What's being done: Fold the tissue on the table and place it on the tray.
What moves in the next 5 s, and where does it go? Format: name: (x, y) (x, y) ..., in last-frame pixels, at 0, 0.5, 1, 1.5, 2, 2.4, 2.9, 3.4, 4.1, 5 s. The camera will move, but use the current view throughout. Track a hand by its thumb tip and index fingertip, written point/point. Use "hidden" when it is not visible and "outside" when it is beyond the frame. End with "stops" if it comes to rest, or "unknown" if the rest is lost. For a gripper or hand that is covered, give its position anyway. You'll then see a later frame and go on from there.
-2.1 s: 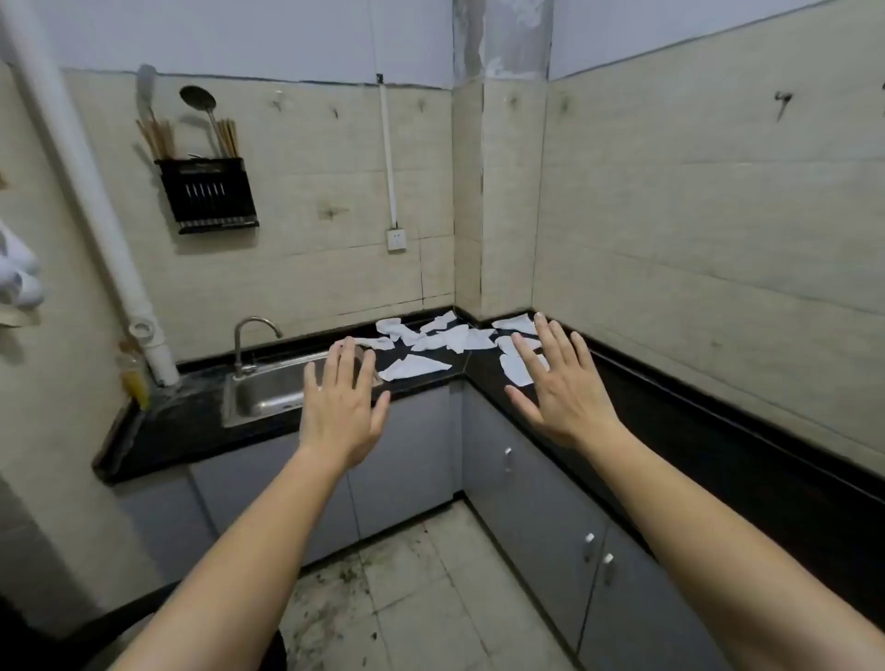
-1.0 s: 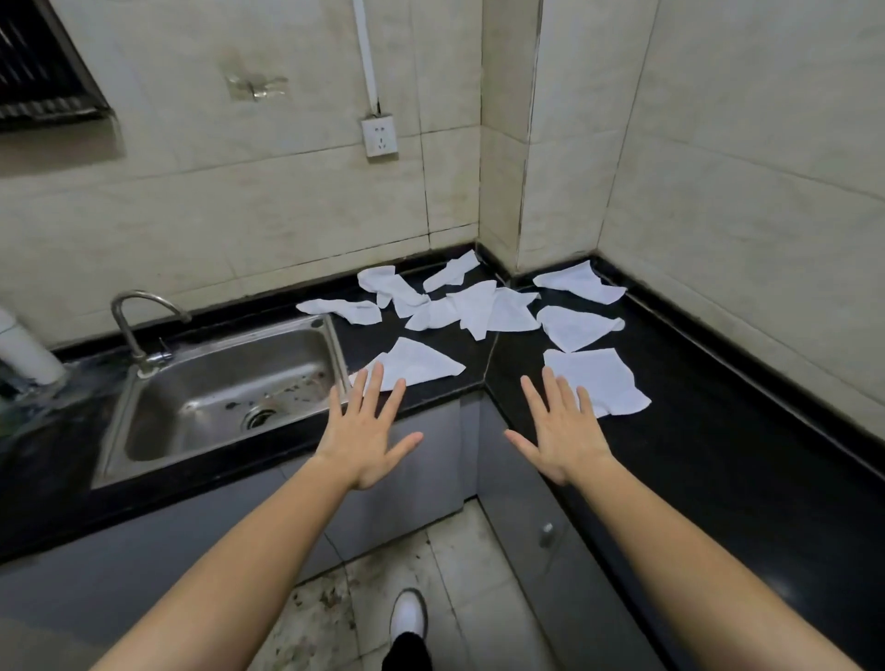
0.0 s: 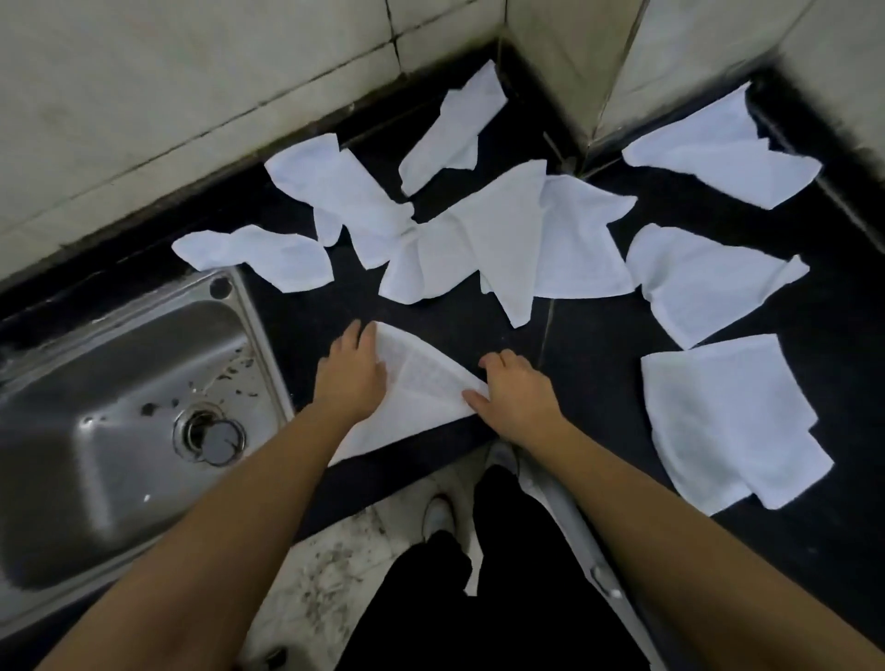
white cloth tissue: (411, 387) (403, 378) (323, 234) (377, 390) (375, 403) (374, 381) (374, 378) (378, 373) (374, 372) (383, 369)
left hand: (379, 361)/(366, 322) (363, 343)/(375, 336) (217, 215)/(221, 210) (308, 461)/(311, 459) (306, 462)/(309, 454) (302, 379)/(299, 370) (296, 371)/(292, 369) (310, 355)/(295, 332) (341, 388)/(326, 348) (353, 391)/(334, 343)
right hand: (464, 388)/(483, 364) (468, 351)/(480, 354) (424, 193)/(426, 191) (449, 455)/(454, 448) (447, 451)/(451, 448) (450, 351)/(450, 349) (430, 353)/(434, 348) (437, 339)/(446, 316) (394, 378)/(407, 336) (427, 355)/(440, 356)

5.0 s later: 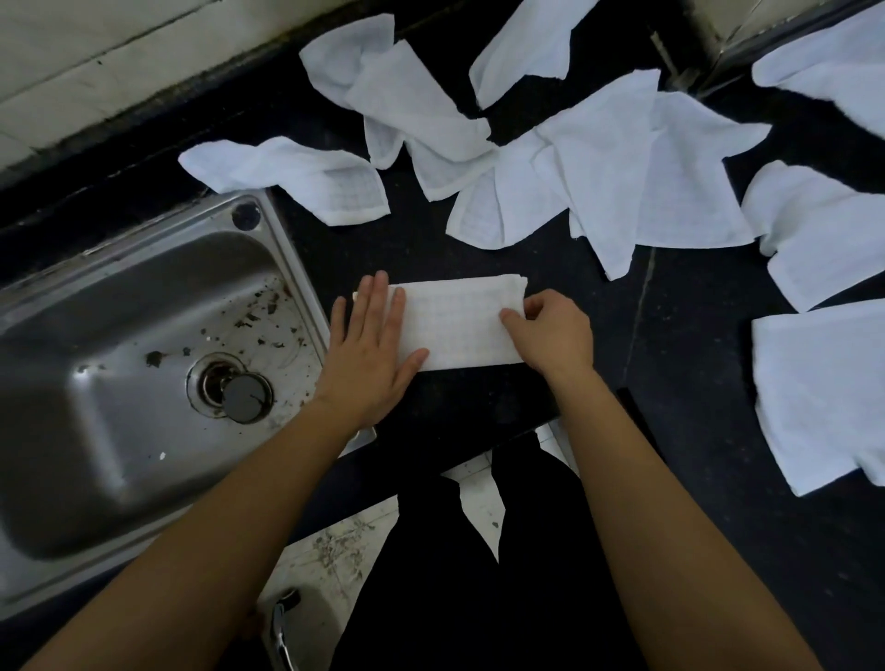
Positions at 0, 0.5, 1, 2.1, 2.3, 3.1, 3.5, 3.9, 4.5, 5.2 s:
white cloth tissue: (449, 322) (484, 329) (442, 332) (418, 336) (425, 336) (436, 321) (413, 304) (582, 433) outside outside
left hand: (421, 348)/(394, 290) (482, 365)/(462, 297) (377, 329)/(363, 305) (402, 367)/(388, 302) (404, 365)/(387, 304) (366, 319)/(349, 291) (376, 300)/(402, 273) (547, 394)/(568, 356) outside outside
right hand: (508, 308)/(520, 309) (543, 319)/(545, 311) (486, 297)/(488, 290) (439, 360)/(443, 297) (437, 352)/(462, 288) (436, 298)/(446, 293) (446, 280)/(434, 255) (643, 433)/(638, 392) outside outside

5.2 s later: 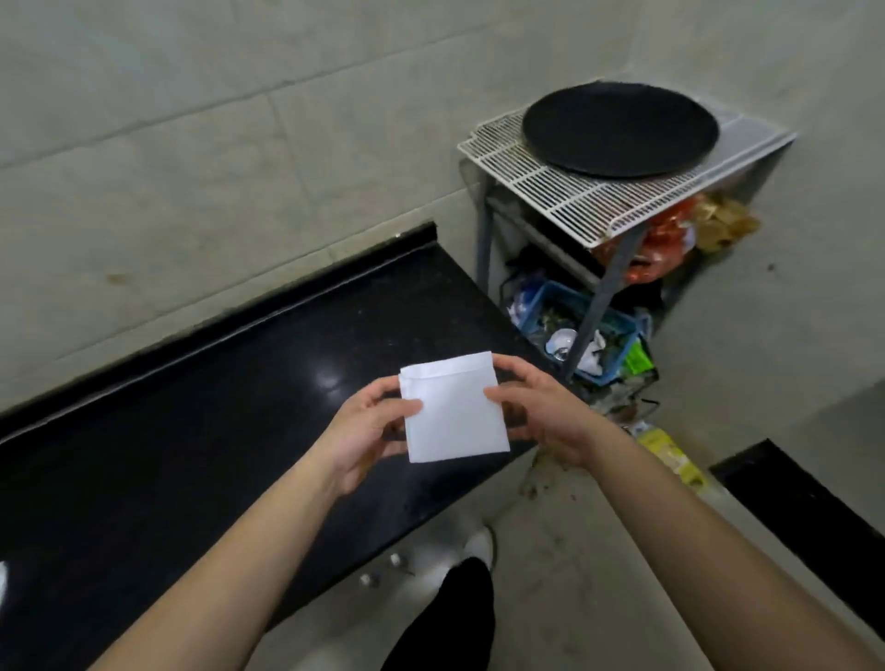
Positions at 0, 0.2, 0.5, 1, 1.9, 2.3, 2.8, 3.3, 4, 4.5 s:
white cloth tissue: (454, 408) (509, 322) (570, 198) (635, 122) (597, 115) (604, 110) (620, 98) hidden hidden hidden
left hand: (419, 406)/(423, 386) (474, 323)/(480, 306) (535, 205)/(537, 191) (596, 132)/(593, 129) (569, 146)/(550, 124) (572, 139)/(560, 123) (471, 172)/(420, 155) (134, 617)/outside outside outside
right hand: (486, 394)/(477, 363) (538, 312)/(530, 287) (599, 189)/(592, 168) (648, 116)/(640, 102) (601, 117)/(583, 104) (609, 114)/(596, 92) (511, 128)/(490, 86) (218, 460)/(153, 387) outside outside

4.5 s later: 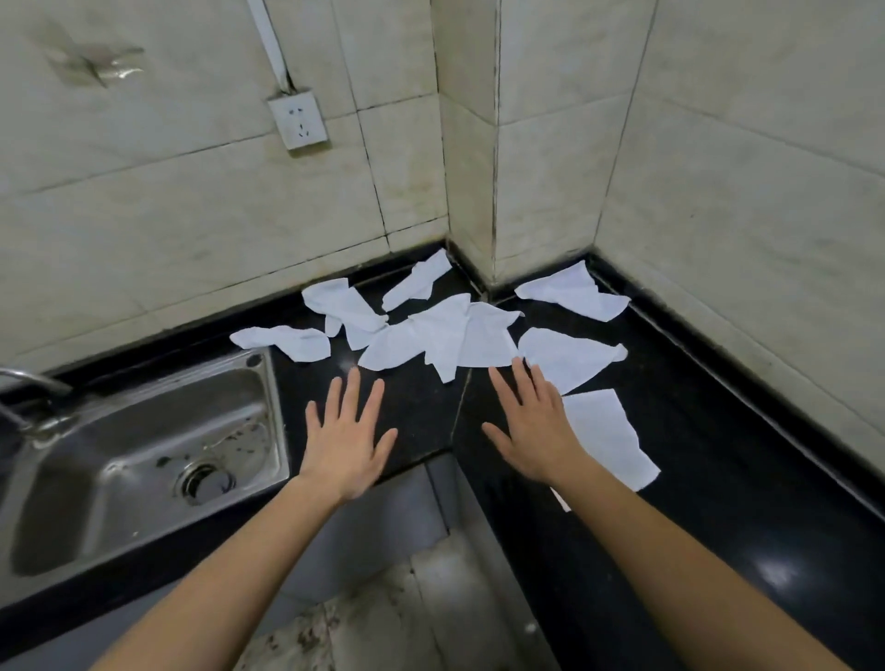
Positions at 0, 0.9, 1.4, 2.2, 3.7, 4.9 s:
white cloth tissue: (283, 340) (282, 334) (293, 353) (324, 334) (342, 410) (341, 411)
left hand: (393, 423)/(374, 375) (275, 334)/(273, 326) (284, 346)/(284, 334) (278, 334)/(271, 330) (291, 408)/(286, 409) (293, 429)/(284, 411)
right hand: (485, 417)/(499, 364) (333, 351)/(336, 342) (334, 374)/(333, 372) (358, 293)/(361, 293) (380, 377)/(383, 374) (332, 409)/(341, 384)

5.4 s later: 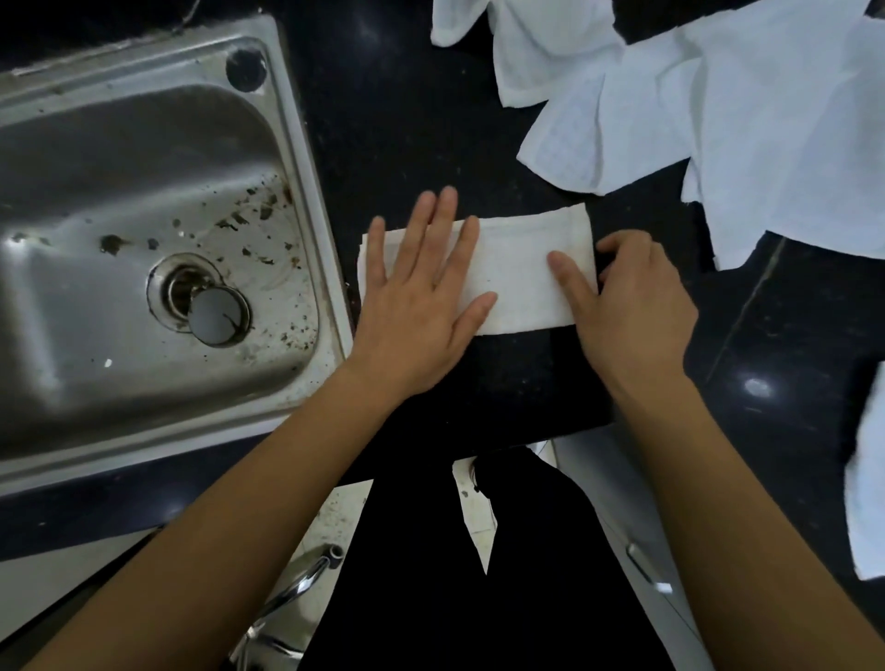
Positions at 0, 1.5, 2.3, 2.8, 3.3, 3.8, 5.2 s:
white cloth tissue: (480, 274) (415, 279) (427, 284) (454, 255) (568, 31) (642, 226) outside
left hand: (485, 290)/(462, 217) (382, 269)/(356, 204) (386, 290)/(367, 226) (378, 259)/(338, 195) outside/(505, 59) (591, 200)/(606, 151) outside
right hand: (563, 251)/(607, 249) (456, 243)/(466, 183) (469, 252)/(488, 239) (486, 231)/(489, 241) outside (721, 221)/(699, 188) outside

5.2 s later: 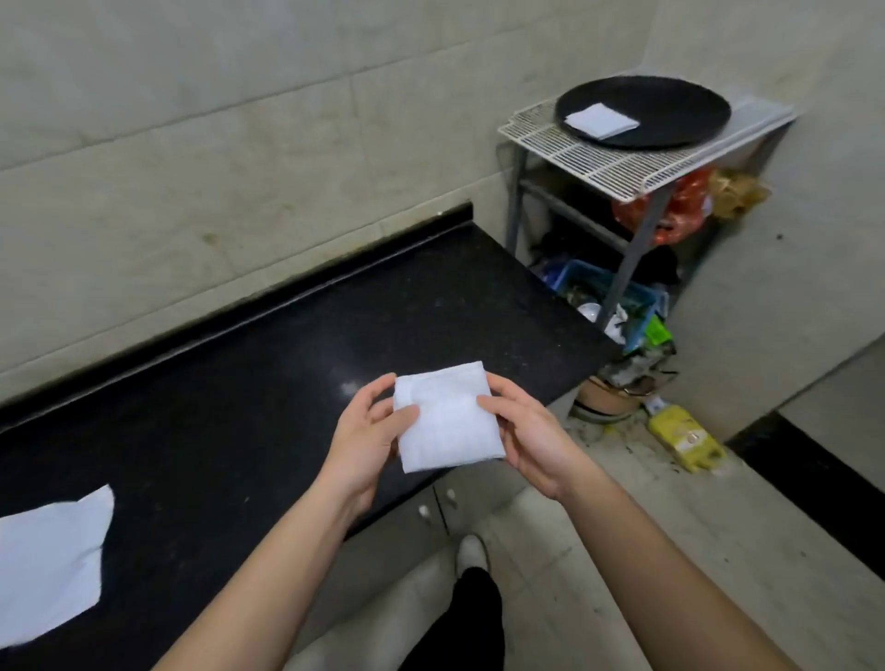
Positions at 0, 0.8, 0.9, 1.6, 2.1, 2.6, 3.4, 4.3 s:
white cloth tissue: (447, 416) (702, 199) (711, 173) (651, 104) (608, 107) (608, 112) (693, 60) hidden
left hand: (414, 411)/(397, 379) (679, 179)/(672, 166) (688, 158)/(678, 147) (625, 105)/(599, 104) (587, 113)/(563, 105) (586, 115)/(564, 105) (617, 167)/(569, 148) outside
right hand: (481, 403)/(467, 383) (737, 185)/(730, 169) (744, 159)/(732, 147) (672, 92)/(657, 88) (628, 102)/(617, 95) (624, 111)/(618, 98) (641, 123)/(624, 86) (345, 610)/(271, 549)

